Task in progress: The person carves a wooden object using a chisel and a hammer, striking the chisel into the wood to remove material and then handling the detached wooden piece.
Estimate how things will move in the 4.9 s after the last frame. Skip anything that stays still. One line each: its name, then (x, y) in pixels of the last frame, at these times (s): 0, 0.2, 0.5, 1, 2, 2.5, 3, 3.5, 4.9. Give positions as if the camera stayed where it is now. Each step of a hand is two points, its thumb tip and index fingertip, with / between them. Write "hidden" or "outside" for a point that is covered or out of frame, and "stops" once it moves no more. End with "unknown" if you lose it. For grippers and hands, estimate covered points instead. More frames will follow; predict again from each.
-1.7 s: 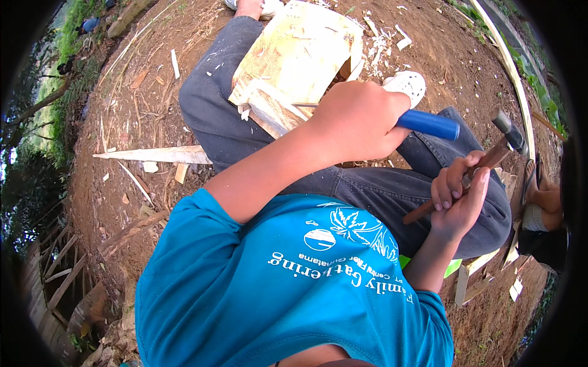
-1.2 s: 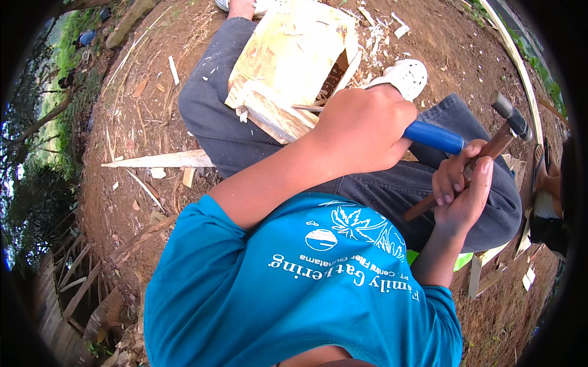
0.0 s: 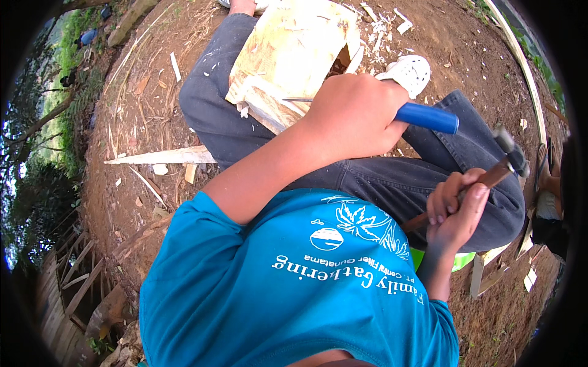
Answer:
blue-handled chisel: (402, 112) (398, 116) (401, 116) (404, 116) (416, 158) (397, 132) (365, 95) (430, 169) (465, 167)
wooden-handled hammer: (483, 182) (467, 178) (490, 187) (485, 186) (490, 188) (481, 191) (465, 177) (508, 157) (520, 151)
small carved wooden block: (274, 109) (274, 109) (274, 109) (274, 109) (274, 109) (274, 109) (274, 109) hidden (317, 92)
left hand: (398, 121)/(402, 112) (396, 124)/(406, 115) (399, 125)/(401, 115) (399, 125)/(394, 115) (401, 160)/(398, 147) (392, 140)/(392, 126) (362, 108)/(356, 96) (388, 170)/(425, 120) (308, 108)/(279, 79)
right hand: (471, 180)/(453, 175) (456, 182)/(437, 175) (490, 190)/(471, 178) (482, 188)/(465, 181) (496, 189)/(478, 181) (477, 201)/(458, 190) (462, 187)/(448, 177) (466, 168)/(497, 145) (487, 152)/(497, 133)

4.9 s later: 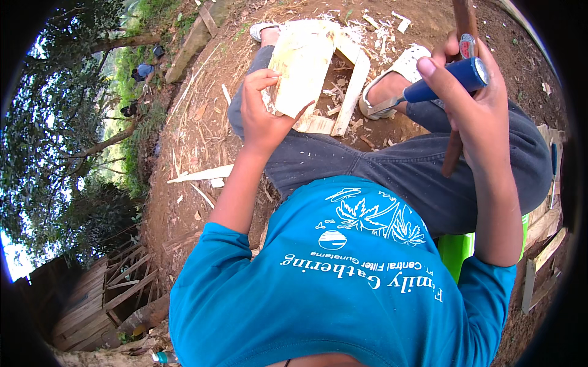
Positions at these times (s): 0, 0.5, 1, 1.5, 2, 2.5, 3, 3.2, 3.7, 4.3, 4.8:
blue-handled chisel: (419, 92) (418, 93) (415, 93) (406, 94) (403, 87) (399, 89) (395, 84) stops
wooden-handled hammer: (469, 50) (463, 53) (458, 51) (453, 40) (442, 34) (434, 38) (429, 38) (432, 40) (430, 43) (430, 46) (426, 44)
small carved wooden block: (298, 81) (303, 86) (299, 80) (288, 69) (285, 66) (278, 87) (266, 87) (293, 96) (330, 103) (326, 106) (268, 71)
left hand: (309, 101)/(275, 79) (317, 108)/(284, 84) (318, 98)/(277, 67) (290, 87)/(265, 78) (294, 94)/(255, 71) (288, 108)/(242, 78) (288, 104)/(241, 75) (315, 127)/(279, 89) (340, 151)/(330, 138) (332, 150)/(320, 137) (249, 81)/(234, 50)
right hand: (422, 63)/(441, 50) (418, 66)/(436, 53) (412, 68)/(434, 54) (412, 68)/(429, 54) (404, 64)/(420, 53) (398, 68)/(413, 56) (396, 68)/(409, 54) (398, 68)/(412, 55) (396, 69)/(411, 57) (395, 70)/(409, 58) (395, 71)/(404, 55)

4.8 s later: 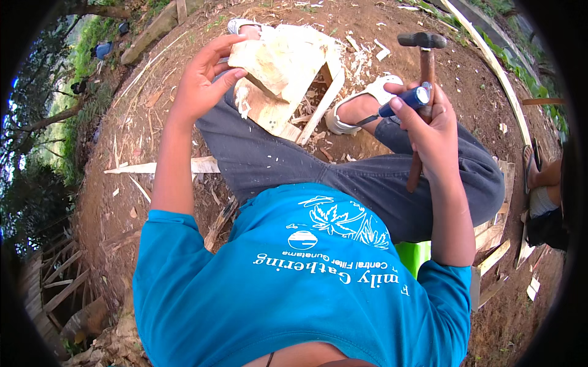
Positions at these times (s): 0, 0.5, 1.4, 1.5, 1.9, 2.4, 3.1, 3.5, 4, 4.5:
blue-handled chisel: (387, 110) (393, 107) outside outside outside outside outside (383, 21) (337, 46) (293, 33)
wooden-handled hammer: (427, 84) (431, 73) outside outside outside outside outside (447, 81) (406, 103) (371, 57)
small carved wooden block: (266, 66) (268, 65) (244, 71) (240, 72) (233, 74) (234, 75) (238, 69) (300, 74) (285, 77) (295, 90)
left hand: (242, 72)/(238, 35) (259, 69)/(258, 33) (259, 61)/(272, 37) (259, 62)/(271, 39) (260, 68)/(271, 40) (276, 72)/(274, 30) (271, 65)/(270, 35) (304, 86)/(321, 55) (290, 85)/(280, 56) (305, 35)/(300, 27)

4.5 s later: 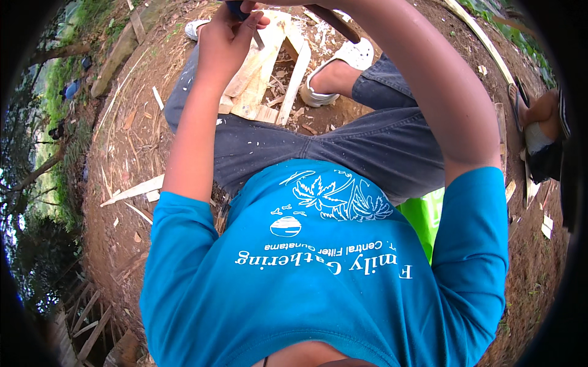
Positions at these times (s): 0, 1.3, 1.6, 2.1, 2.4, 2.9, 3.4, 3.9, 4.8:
blue-handled chisel: (243, 14) (236, 13) (230, 16) (231, 16) (229, 19) (234, 15) (207, 27) (235, 11) (216, 15)
wooden-handled hammer: (325, 15) hidden (398, 30) hidden hidden hidden (393, 18) (423, 28) (422, 44)
left hand: (256, 14)/(250, 8) (256, 14)/(250, 13) (250, 19)/(244, 18) (249, 20)/(244, 18) (249, 20)/(244, 19) (252, 19)/(247, 18) (229, 17)/(227, 18) (252, 13)/(247, 12) (237, 10)/(235, 12)

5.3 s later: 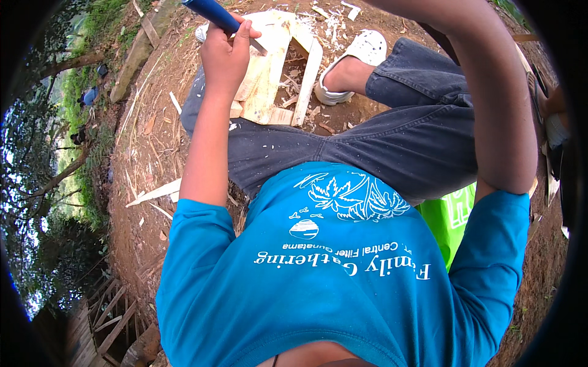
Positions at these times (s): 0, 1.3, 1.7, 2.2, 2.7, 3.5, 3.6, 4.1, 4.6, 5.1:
blue-handled chisel: (227, 23) (226, 24) (225, 28) (226, 29) (209, 39) (218, 31) (222, 30) (226, 30) (225, 36) (210, 41)
wooden-handled hammer: (436, 37) (392, 27) (394, 30) (396, 34) (399, 39) (420, 44) (421, 46) (415, 49) (410, 53) (405, 56)
left hand: (247, 23)/(243, 23) (243, 24)/(238, 23) (243, 23)/(239, 22) (237, 32)/(233, 33) (221, 32)/(220, 32) (236, 28)/(231, 26) (239, 27)/(234, 25) (242, 29)/(237, 28) (241, 33)/(240, 34) (227, 35)/(224, 34)
right hand: outside outside outside outside/(227, 6) outside outside outside outside outside/(252, 6) outside

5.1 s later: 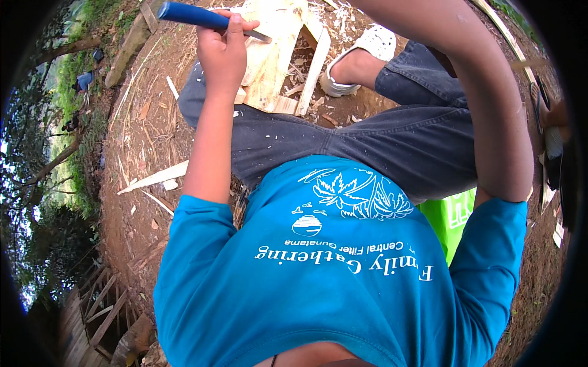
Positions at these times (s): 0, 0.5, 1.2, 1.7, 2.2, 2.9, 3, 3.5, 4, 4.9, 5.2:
blue-handled chisel: (217, 22) (231, 19) (237, 7) (231, 18) (231, 8) (225, 8) (224, 5) (207, 4) (206, 18) stops
wooden-handled hammer: (439, 59) outside outside outside outside outside outside outside outside outside outside
left hand: (236, 16)/(232, 16) (251, 19)/(245, 17) (255, 10)/(247, 8) (253, 17)/(247, 16) (250, 10)/(243, 8) (242, 9)/(234, 5) (243, 9)/(236, 3) (245, 10)/(233, 2) (224, 12)/(216, 10) (233, 13)/(226, 10) (228, 13)/(221, 13)

